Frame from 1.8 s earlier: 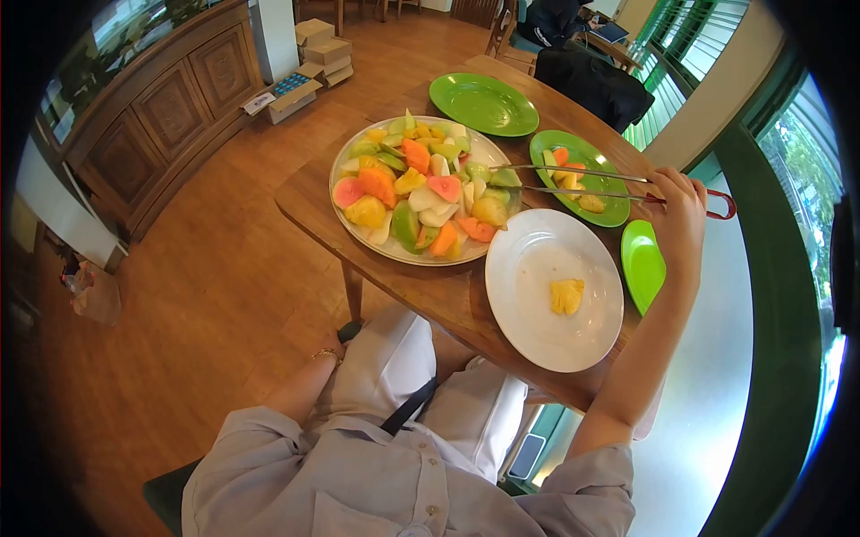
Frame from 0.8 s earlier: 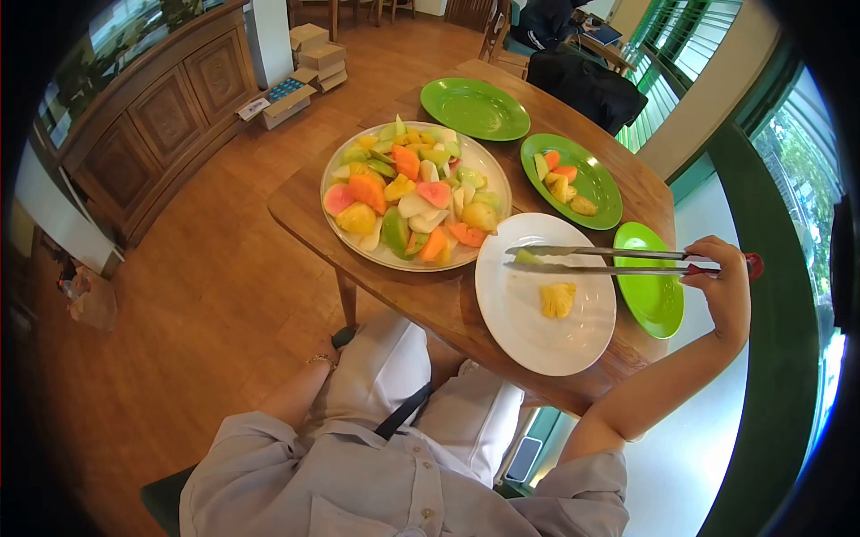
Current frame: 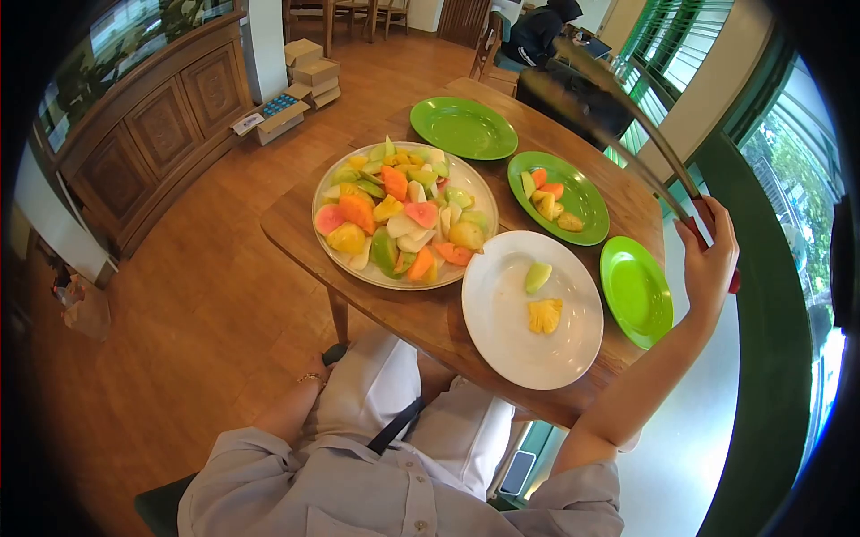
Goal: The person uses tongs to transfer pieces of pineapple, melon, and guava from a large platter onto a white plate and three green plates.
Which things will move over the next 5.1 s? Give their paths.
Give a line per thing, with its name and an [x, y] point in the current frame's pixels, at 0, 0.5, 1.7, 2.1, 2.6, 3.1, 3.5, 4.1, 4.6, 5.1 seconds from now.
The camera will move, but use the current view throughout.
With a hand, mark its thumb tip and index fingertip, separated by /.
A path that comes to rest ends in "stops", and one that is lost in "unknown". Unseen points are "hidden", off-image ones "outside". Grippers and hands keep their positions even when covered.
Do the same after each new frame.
metal tongs with red handles: [648, 161] [660, 170] [573, 201] [572, 192] [575, 191] [609, 178] [588, 176] [584, 178] [584, 180] [635, 199]
green melon chunk: [460, 197] [460, 197] [460, 197] [460, 197] [460, 197] [460, 197] [460, 197] [460, 197] [464, 191] [496, 200]
right hand: [685, 223]/[703, 199] [694, 196]/[705, 170] [689, 171]/[595, 167] [574, 223]/[591, 165] [586, 220]/[598, 173] [651, 184]/[670, 160] [631, 169]/[647, 164] [618, 171]/[642, 162] [617, 171]/[638, 163] [700, 189]/[711, 181]

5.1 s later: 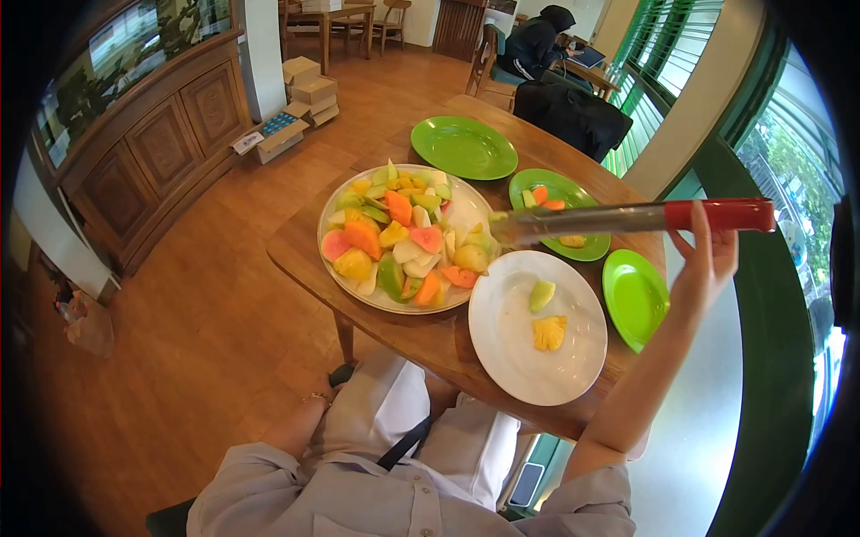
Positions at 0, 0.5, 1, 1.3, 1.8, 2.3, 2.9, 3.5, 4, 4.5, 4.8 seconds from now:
metal tongs with red handles: [636, 219] [646, 257] [645, 221] [632, 221] [610, 202] [583, 199] [580, 206] [582, 209] [586, 208] [625, 231] [621, 246]
green melon chunk: [500, 223] [515, 294] [520, 301] stops
green melon chunk: [477, 240] [477, 240] [477, 240] [477, 240] [483, 236] [480, 214] [480, 213] [480, 216] [483, 211] [521, 247] [518, 281]
small pineapple bit: [477, 228] [477, 228] [477, 228] [477, 228] [472, 213] [461, 220] stops
right hand: [699, 206]/[709, 196] [696, 228]/[714, 210] [683, 229]/[707, 197] [658, 230]/[687, 194] [632, 212]/[661, 183] [632, 201]/[631, 184] [636, 205]/[633, 193] [640, 201]/[640, 196] [645, 199]/[646, 195] [696, 214]/[692, 209] [685, 215]/[681, 206]

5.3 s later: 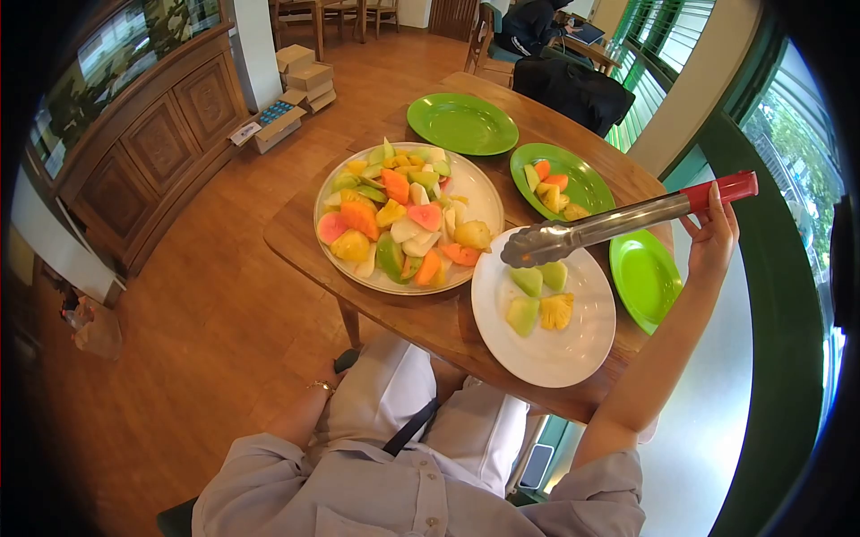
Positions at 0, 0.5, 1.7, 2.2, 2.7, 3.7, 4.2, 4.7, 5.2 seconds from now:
metal tongs with red handles: [637, 216] [636, 213] [606, 176] [601, 178] [641, 192] [663, 231] [672, 235] [662, 215] [619, 190]
small pineapple bit: [460, 200] [460, 200] [460, 200] [477, 199] [505, 217] hidden hidden [506, 305] [506, 305]
right hand: [716, 187]/[708, 185] [712, 188]/[709, 192] [655, 166]/[661, 166] [640, 166]/[652, 164] [701, 178]/[707, 167] [736, 203]/[744, 184] [742, 207]/[751, 187] [741, 199]/[747, 180] [682, 173]/[688, 157]

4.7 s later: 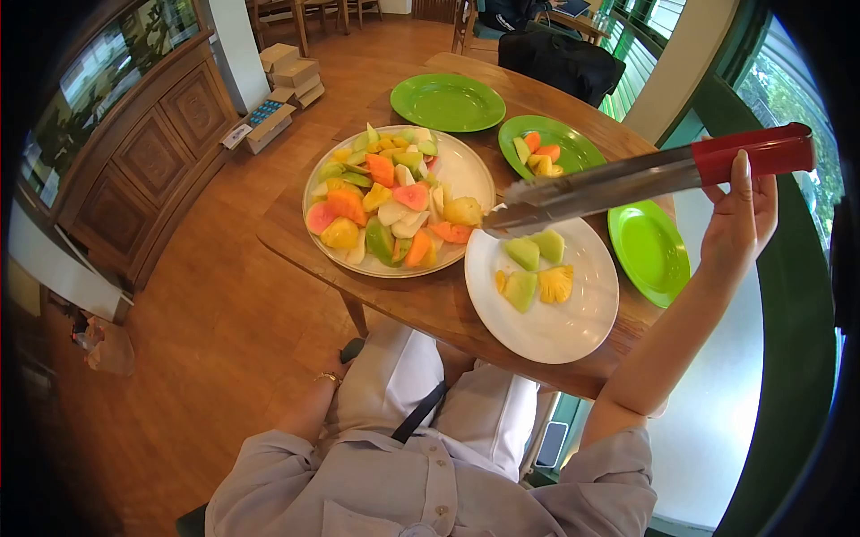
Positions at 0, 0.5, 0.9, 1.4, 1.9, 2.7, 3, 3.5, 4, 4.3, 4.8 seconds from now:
metal tongs with red handles: [654, 175] [606, 151] [597, 150] [604, 144] [671, 157] [734, 238] [743, 220] [652, 157] [596, 159] [591, 157] [608, 149]
yellow pineapple chunk: [462, 212] [462, 212] [464, 204] [473, 185] [539, 161] [645, 242] [638, 240] stops
orange fruit slice: [451, 234] [451, 234] [451, 234] [451, 234] [451, 234] [451, 234] [451, 234] [451, 234] [451, 234] [452, 215] [469, 190]
pale white fruit slice: [439, 200] [439, 200] [439, 200] [439, 200] [439, 200] [439, 200] [439, 200] [439, 200] [439, 200] [439, 200] [443, 181]
right hand: [738, 153]/[743, 134] [671, 129]/[677, 112] [654, 130]/[660, 113] [660, 126]/[666, 110] [735, 153]/[741, 144] [778, 232]/[784, 234] [793, 231]/[797, 234] [737, 153]/[735, 134] [649, 147]/[661, 111] [637, 146]/[657, 112] [656, 145]/[669, 115]

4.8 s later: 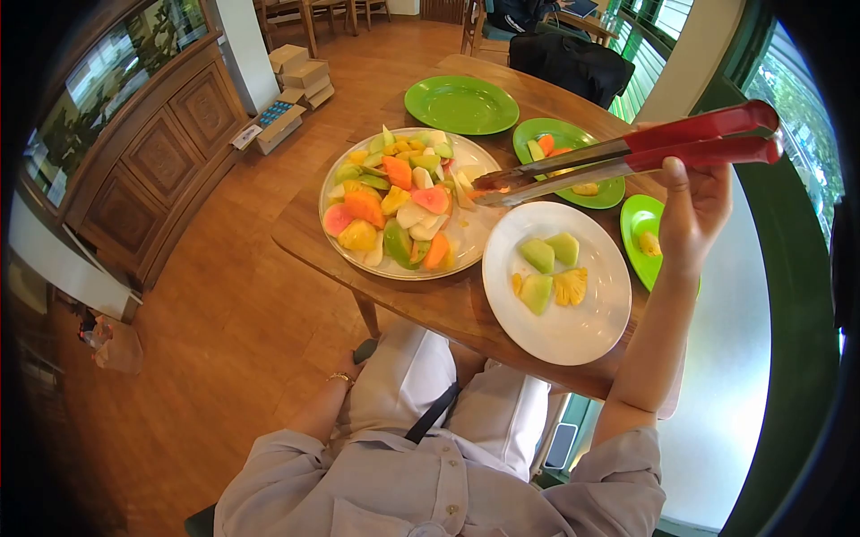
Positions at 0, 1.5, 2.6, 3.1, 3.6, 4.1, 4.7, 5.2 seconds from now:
metal tongs with red handles: [625, 156] [716, 166] [606, 144] [591, 144] [591, 148] [597, 150] [650, 151] [680, 171]
orange fruit slice: [486, 193] [649, 222] stops
pale white fruit slice: [461, 184] [469, 173] [469, 173] [469, 173] [469, 173] [473, 166] [528, 133] [596, 146]
right hand: [671, 153]/[683, 123] [771, 179]/[778, 166] [670, 130]/[675, 118] [648, 134]/[651, 117] [647, 141]/[647, 129] [654, 139]/[656, 132] [706, 150]/[710, 145] [714, 165]/[725, 173]

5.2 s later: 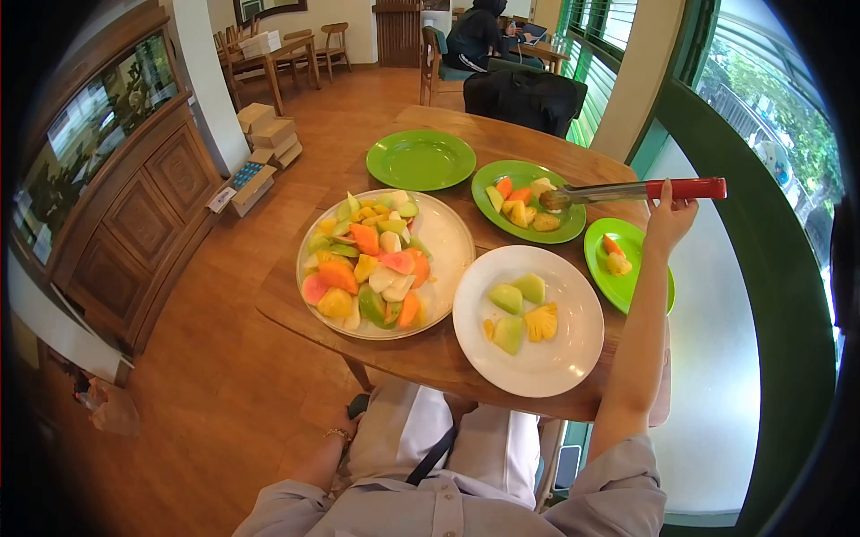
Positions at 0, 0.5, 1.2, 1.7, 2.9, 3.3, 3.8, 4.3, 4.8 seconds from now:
metal tongs with red handles: [634, 191] [633, 165] [543, 199] [544, 201] [572, 215] [547, 221] [563, 196] [549, 188] [551, 189]
orange fruit chunk: [419, 267] [419, 267] [419, 267] [414, 264] [413, 272] [414, 260] [434, 226] [437, 229] [440, 220]
right hand: [667, 177]/[680, 181] [689, 167]/[698, 163] [601, 166]/[598, 149] [607, 160]/[609, 150] [631, 178]/[656, 156] [586, 184]/[622, 161] [604, 171]/[641, 149] [588, 172]/[609, 147] [597, 166]/[604, 156]

